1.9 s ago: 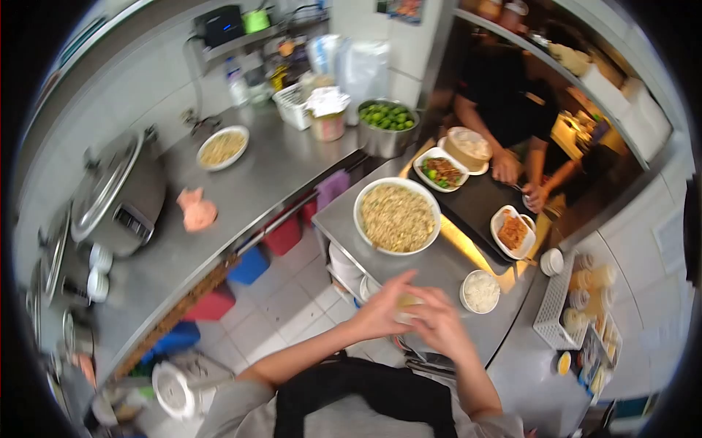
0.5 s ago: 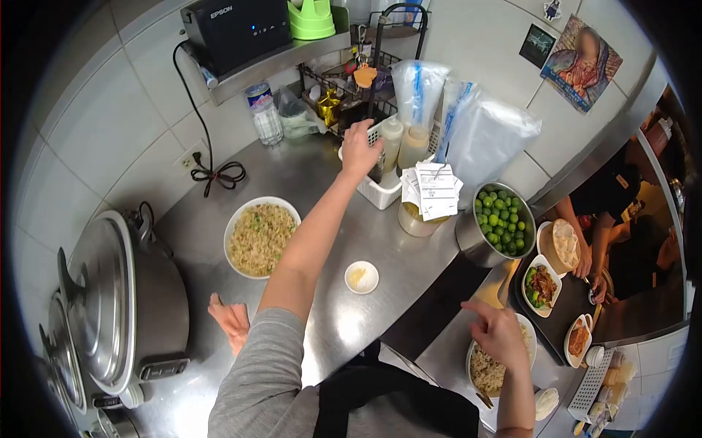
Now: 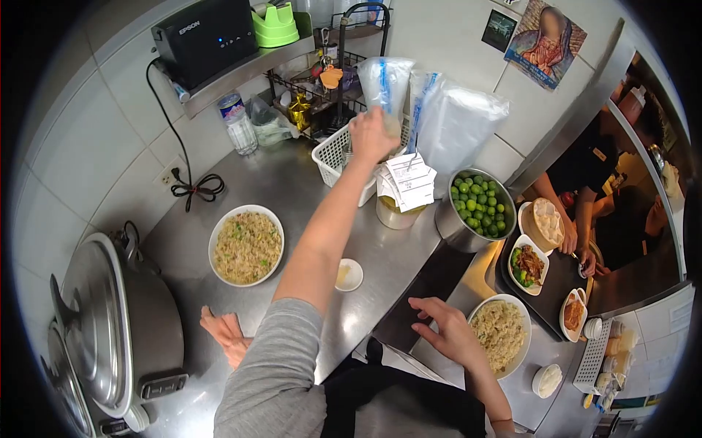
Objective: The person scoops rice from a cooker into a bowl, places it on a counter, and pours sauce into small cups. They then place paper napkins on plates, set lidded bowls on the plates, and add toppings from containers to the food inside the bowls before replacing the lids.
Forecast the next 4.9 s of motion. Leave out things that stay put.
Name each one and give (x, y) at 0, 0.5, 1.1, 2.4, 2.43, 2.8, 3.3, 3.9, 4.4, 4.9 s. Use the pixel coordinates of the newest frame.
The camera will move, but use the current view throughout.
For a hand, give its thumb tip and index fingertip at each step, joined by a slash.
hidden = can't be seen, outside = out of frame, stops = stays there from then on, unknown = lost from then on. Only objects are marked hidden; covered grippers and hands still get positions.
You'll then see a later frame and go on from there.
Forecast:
small white cup for dark sauce: (348, 275) (345, 279) (367, 269) (377, 275) (378, 275) (386, 271) (410, 291) (491, 391) (541, 433) (568, 380)
translucent squeeze bottle of dark sauce: (389, 131) (313, 244) (324, 280) (319, 263) (320, 263) (333, 273) (365, 127) (373, 150) stops
left hand: (397, 138)/(381, 111) (322, 243)/(267, 169) (326, 301)/(326, 259) (324, 281)/(338, 256) (324, 281)/(338, 255) (340, 293)/(351, 251) (382, 143)/(359, 109) (371, 158)/(359, 133) (349, 297)/(329, 271) (228, 401)/(130, 376)
right hand: (418, 327)/(415, 301) (352, 293)/(355, 253) (366, 285)/(384, 239) (375, 291)/(392, 245) (375, 290)/(392, 245) (382, 287)/(406, 241) (400, 307)/(436, 267) (473, 404)/(521, 374) outside/(562, 422) (562, 382)/(581, 373)

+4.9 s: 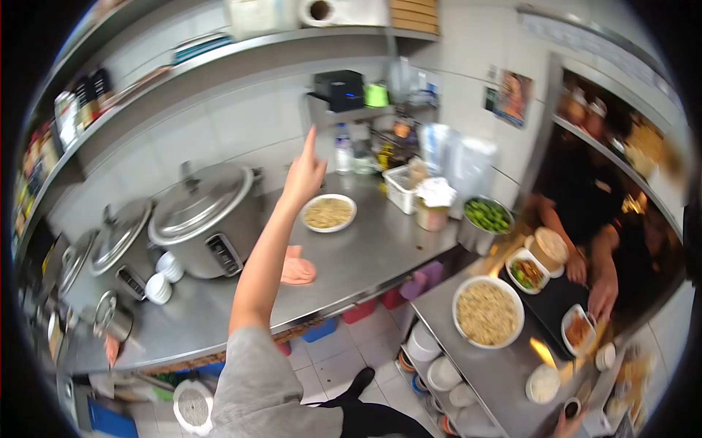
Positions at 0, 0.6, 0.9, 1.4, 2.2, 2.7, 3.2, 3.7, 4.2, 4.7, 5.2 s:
pink cloth: (296, 267) (296, 267) (296, 267) (302, 264) (335, 259) (344, 253) stops
left hand: (323, 163)/(311, 129) (297, 164)/(288, 139) (307, 277)/(296, 261) (309, 282)/(301, 267) (352, 275)/(337, 255) (361, 272)/(348, 251) stops
right hand: (565, 411)/(588, 401) (569, 406)/(590, 409) (560, 429)/(576, 434) (556, 434)/outside stops

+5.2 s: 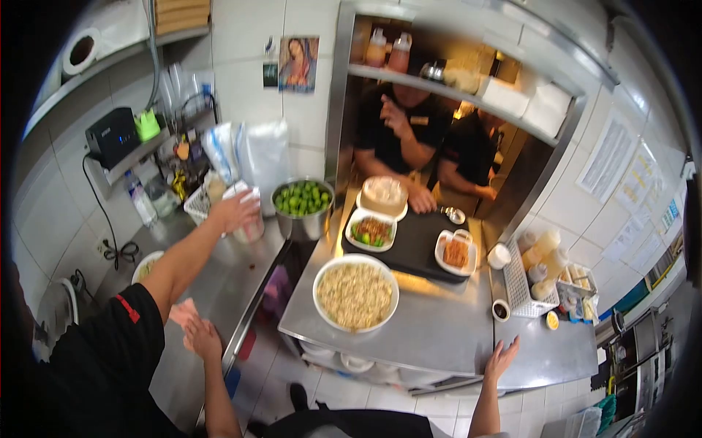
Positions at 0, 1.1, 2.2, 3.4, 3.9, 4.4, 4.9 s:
pink cloth: (185, 315) (203, 296) (204, 294) (264, 241) (261, 263) (276, 338) (272, 336)
left hand: (210, 325)/(193, 314) (230, 304)/(213, 294) (224, 300)/(210, 293) (279, 258)/(280, 237) (271, 277)/(267, 267) (242, 330)/(262, 321) (249, 311)/(260, 320)
right hand: (503, 342)/(519, 336) (502, 343)/(516, 336) (502, 342)/(515, 335) (493, 353)/(509, 351) (449, 349)/(467, 336) (264, 354)/(251, 327) (286, 357)/(280, 333)

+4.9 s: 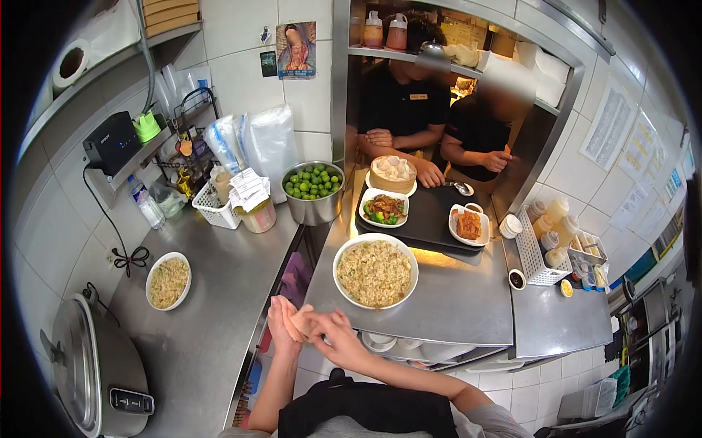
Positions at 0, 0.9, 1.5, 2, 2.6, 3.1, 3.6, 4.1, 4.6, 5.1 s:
pink cloth: (298, 321) (244, 256) (247, 248) (287, 247) (266, 300) (243, 260) stops
orange squeeze bottle of red sauce: (543, 224) (543, 224) (543, 224) (543, 224) (543, 224) (543, 224) (542, 225) (602, 228) (553, 311) (517, 270)
left hand: (272, 299)/(284, 307) (233, 245)/(229, 241) (261, 239)/(246, 227) (298, 248)/(301, 234) (272, 308)/(277, 296) (254, 258)/(235, 239) (438, 311)/(434, 288) (442, 316)/(442, 298) (441, 325)/(443, 315) (335, 394)/(330, 388)
right hand: (314, 341)/(306, 317) (374, 309)/(368, 289) (471, 314)/(485, 306) (470, 315)/(484, 307) (471, 317)/(487, 307) (502, 309)/(519, 300) (539, 220)/(549, 211) (615, 224)/(633, 212) (544, 311)/(565, 304) (517, 273)/(510, 264)

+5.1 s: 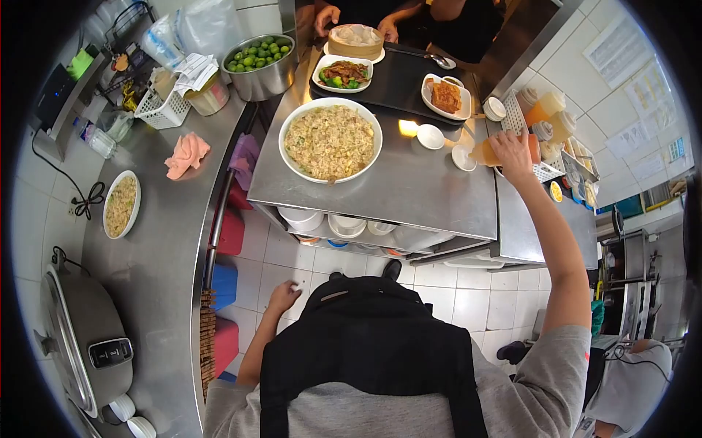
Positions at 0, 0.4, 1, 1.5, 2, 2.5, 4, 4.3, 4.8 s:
orange squeeze bottle of red sauce: (505, 150) (510, 143) (507, 160) (476, 129) (468, 113) (473, 114) (490, 127) (489, 140) (540, 102)
left hand: (301, 292)/(296, 285) (278, 324)/(274, 322) (282, 305)/(276, 299) (279, 304)/(274, 300) (272, 285)/(271, 281) (268, 125)/(420, 97) (325, 4)/outside outside/(466, 6) (358, 260)/(364, 234)
right hand: (506, 154)/(497, 141) (498, 146)/(494, 142) (505, 165)/(502, 150) (477, 135)/(471, 118) (457, 120)/(455, 117) (464, 120)/(461, 115) (495, 134)/(487, 116) (494, 157)/(501, 130) (539, 100)/(557, 91)

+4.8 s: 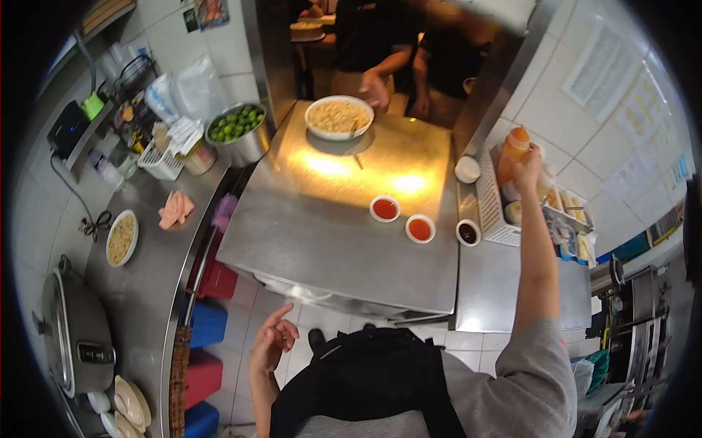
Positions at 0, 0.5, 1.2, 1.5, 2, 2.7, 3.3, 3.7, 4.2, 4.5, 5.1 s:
pink cloth: (175, 209) (175, 209) (175, 209) (175, 209) (175, 209) (149, 236) (172, 189) (135, 242) (147, 204) stops
orange squeeze bottle of red sauce: (512, 157) (506, 170) (506, 170) (506, 170) (506, 170) hidden hidden hidden hidden hidden hidden
small white cup for red sauce: (420, 229) (415, 227) (433, 201) (433, 201) (433, 201) (433, 201) (433, 201) (433, 201) (433, 201) hidden hidden
small white cup for red sauce: (384, 208) (384, 208) (384, 209) (386, 206) (382, 179) hidden hidden hidden hidden hidden hidden
large beige lidded bowl: (133, 402) (133, 402) (133, 402) (133, 402) (133, 402) (133, 402) (133, 402) (124, 400) (125, 354) (125, 280) (156, 228)
left hand: (268, 328)/(291, 305) (246, 326)/(261, 308) (127, 265)/(148, 242) (69, 248)/(81, 239) (188, 195)/(178, 180) (160, 248)/(161, 242) (127, 302)/(125, 294) (144, 419)/(155, 420) (141, 381)/(145, 377) (140, 300)/(146, 295) (151, 321)/(155, 314)
right hand: (510, 155)/(531, 141) (406, 240)/(417, 202) (372, 214)/(390, 185) (376, 214)/(390, 180) (362, 178)/(385, 163) (223, 120)/(235, 114) (174, 195)/(172, 189) (147, 242)/(136, 241) (131, 245)/(137, 251) (124, 226)/(131, 227) (166, 202)/(168, 203)

